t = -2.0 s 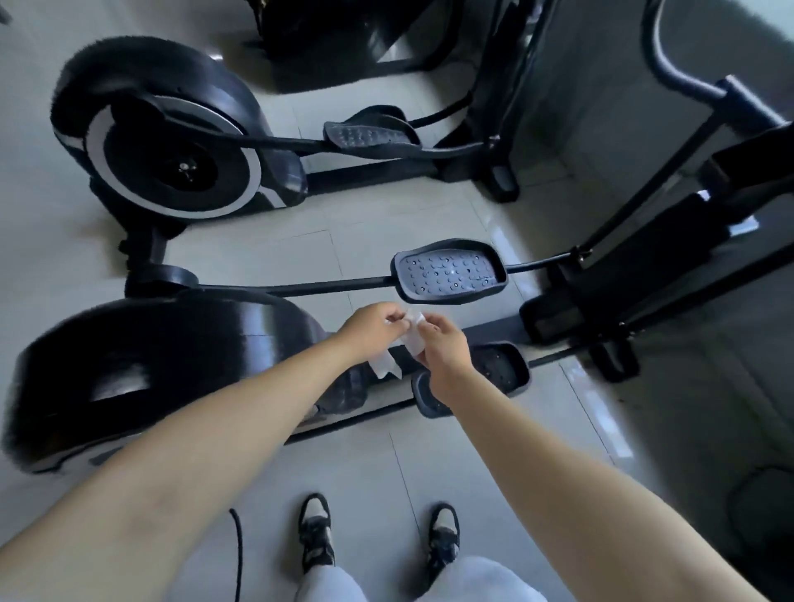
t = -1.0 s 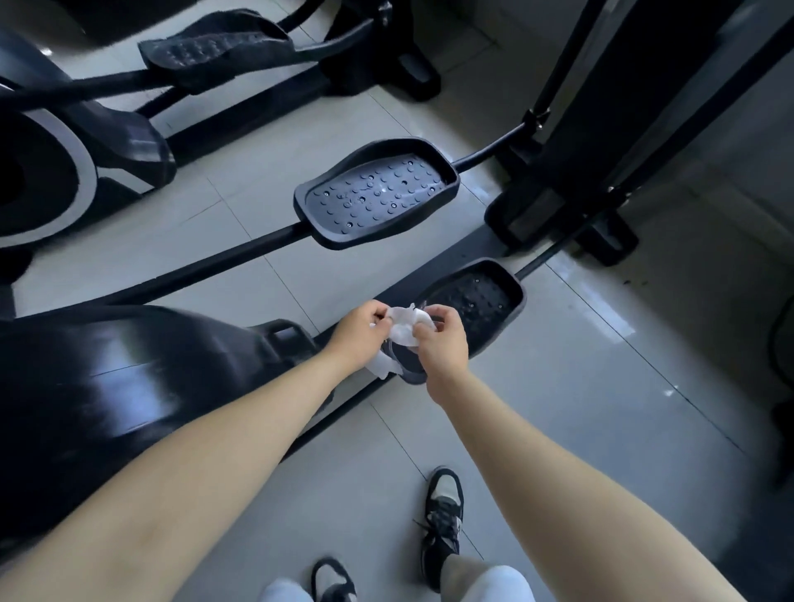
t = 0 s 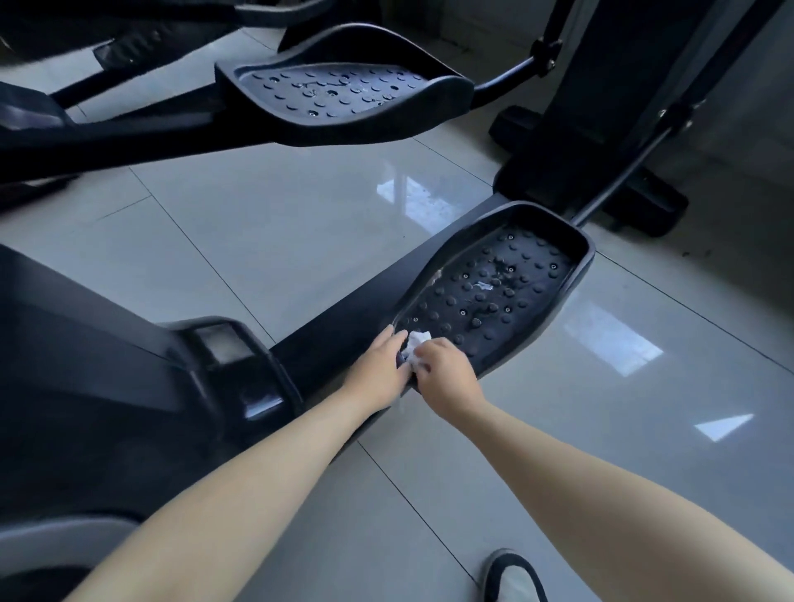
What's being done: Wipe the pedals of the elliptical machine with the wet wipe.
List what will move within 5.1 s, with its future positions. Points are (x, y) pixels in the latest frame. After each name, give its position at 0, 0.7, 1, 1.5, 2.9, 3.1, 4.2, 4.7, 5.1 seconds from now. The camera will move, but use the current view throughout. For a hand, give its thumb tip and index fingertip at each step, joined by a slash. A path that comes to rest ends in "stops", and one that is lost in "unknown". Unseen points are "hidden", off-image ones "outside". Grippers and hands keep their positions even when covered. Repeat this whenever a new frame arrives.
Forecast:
white wet wipe: (416, 346) (455, 355) (490, 333) (484, 327) (424, 332) (451, 305) (446, 304) (452, 329) (457, 326)
left hand: (409, 361)/(406, 330) (432, 377)/(433, 349) (457, 381)/(446, 332) (464, 377)/(443, 322) (423, 365)/(393, 322) (426, 368)/(390, 322) (433, 364)/(415, 324) (447, 366)/(428, 331) (446, 366)/(428, 330)
right hand: (424, 366)/(413, 372) (448, 393)/(435, 355) (483, 366)/(486, 335) (483, 358)/(485, 333) (423, 379)/(413, 359) (449, 337)/(441, 311) (447, 338)/(436, 326) (462, 362)/(446, 366) (460, 363)/(443, 346)

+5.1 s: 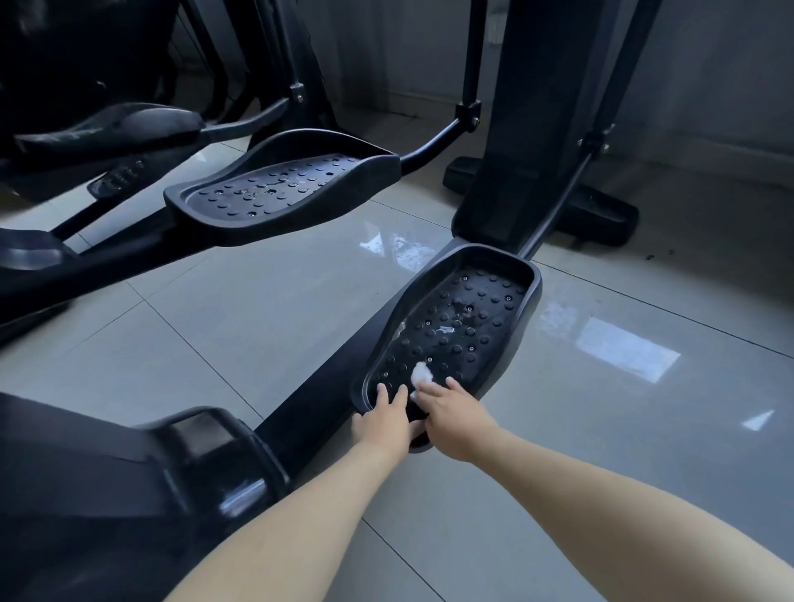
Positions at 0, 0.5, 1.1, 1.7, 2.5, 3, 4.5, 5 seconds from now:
white wet wipe: (422, 375) (411, 375) (381, 369) (375, 354) (377, 371) (427, 380) (428, 323) (442, 313)
left hand: (419, 417)/(398, 384) (418, 417)/(398, 387) (399, 405)/(368, 367) (394, 407)/(361, 360) (392, 404)/(366, 370) (414, 415)/(394, 382) (433, 387)/(404, 344) (429, 387)/(404, 348)
right hand: (429, 412)/(413, 397) (424, 412)/(408, 389) (400, 398)/(386, 385) (394, 380)/(378, 374) (402, 406)/(380, 385) (447, 412)/(443, 405) (448, 362)/(437, 336) (452, 349)/(448, 327)

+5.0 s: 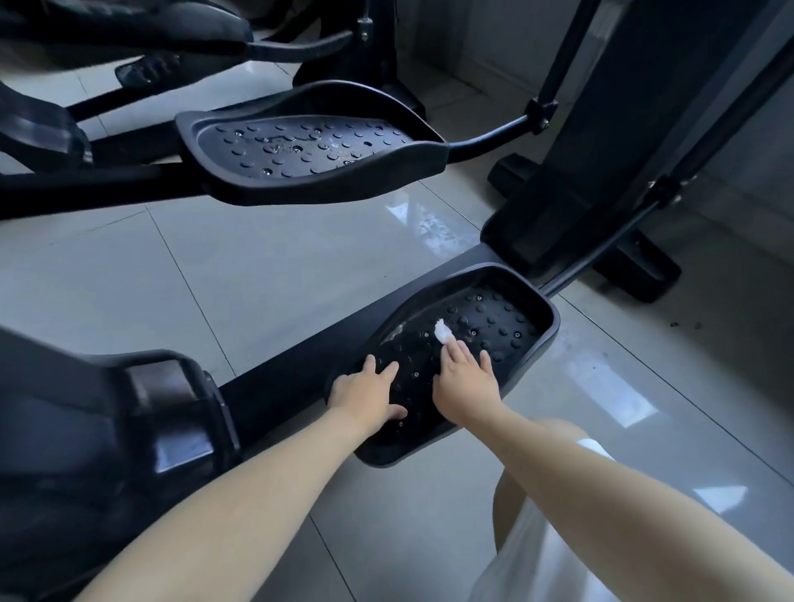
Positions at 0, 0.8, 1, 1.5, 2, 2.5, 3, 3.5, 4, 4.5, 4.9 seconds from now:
white wet wipe: (443, 331) (389, 333) (431, 303) (389, 336) (399, 344) (408, 322) (420, 345) (431, 340) (414, 326) (417, 327) (428, 348)
left hand: (406, 405)/(392, 356) (396, 379)/(382, 328) (398, 383)/(381, 333) (395, 381)/(378, 332) (389, 379)/(395, 343) (394, 382)/(391, 342) (412, 362)/(418, 338) (413, 355)/(412, 335) (411, 364)/(410, 332) stops
right hand: (442, 374)/(445, 347) (394, 375)/(390, 345) (438, 345)/(434, 311) (404, 374)/(391, 341) (417, 379)/(401, 352) (426, 365)/(412, 350) (423, 356)/(416, 346) (438, 336)/(433, 339) (421, 348)/(411, 331) (429, 355)/(416, 332) (449, 364)/(432, 360)

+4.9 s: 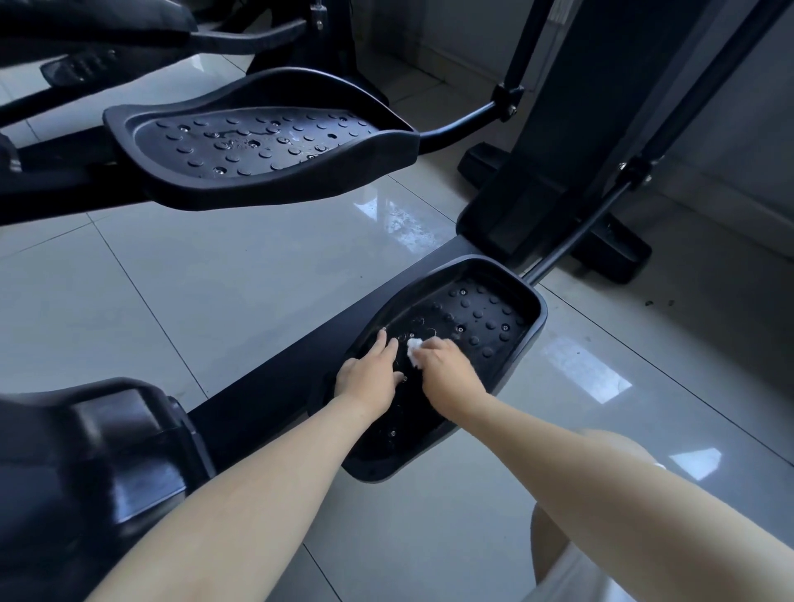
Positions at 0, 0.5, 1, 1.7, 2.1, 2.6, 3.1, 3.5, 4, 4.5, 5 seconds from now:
white wet wipe: (414, 350) (423, 355) (428, 365) (446, 342) (466, 334) (462, 343) (470, 352) (480, 338) (493, 320) (505, 303) (493, 314)
white wet wipe: hidden (374, 417) (385, 369) (432, 328) (426, 344) (426, 330) (438, 394) (458, 365) (481, 330) (484, 311) (455, 309)
left hand: (398, 369)/(389, 336) (398, 372)/(389, 340) (380, 363)/(390, 341) (435, 356)/(437, 338) (457, 368)/(461, 337) (432, 362)/(426, 330) (425, 421)/(461, 393) (452, 388)/(467, 387) (482, 358)/(489, 334) (466, 335)/(482, 311) (452, 321)/(449, 290)
right hand: (438, 365)/(419, 363) (442, 376)/(421, 357) (440, 359)/(433, 353) (463, 348)/(452, 350) (479, 337)/(470, 342) (477, 345)/(461, 344) (484, 358)/(465, 351) (486, 359)/(476, 344) (500, 329)/(490, 323) (507, 328)/(500, 304) (501, 331)/(497, 319)

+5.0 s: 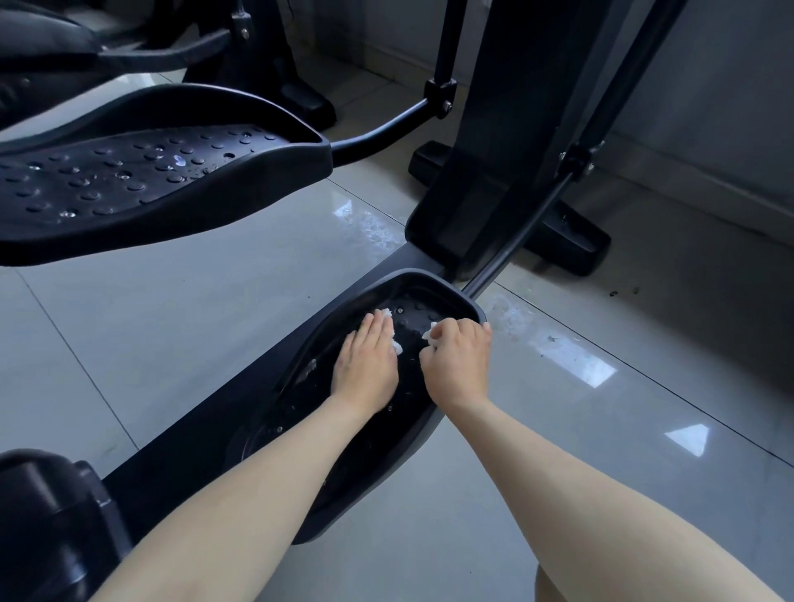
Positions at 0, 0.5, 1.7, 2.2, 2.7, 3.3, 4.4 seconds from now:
white wet wipe: (431, 333) (436, 332) hidden hidden hidden hidden (396, 240)
white wet wipe: (391, 330) (405, 312) (401, 307) (418, 322) (356, 335) (333, 360) (357, 267)
left hand: (388, 345)/(383, 310) (392, 330)/(393, 295) (398, 335)/(391, 299) (415, 352)/(431, 320) (370, 369)/(362, 329) (333, 390)/(339, 356) (352, 271)/(355, 265)
right hand: (440, 351)/(435, 337) (450, 345)/(439, 342) (460, 350)/(446, 343) (457, 355)/(443, 350) (425, 356)/(408, 354) (418, 368)/(398, 360) (393, 250)/(377, 238)

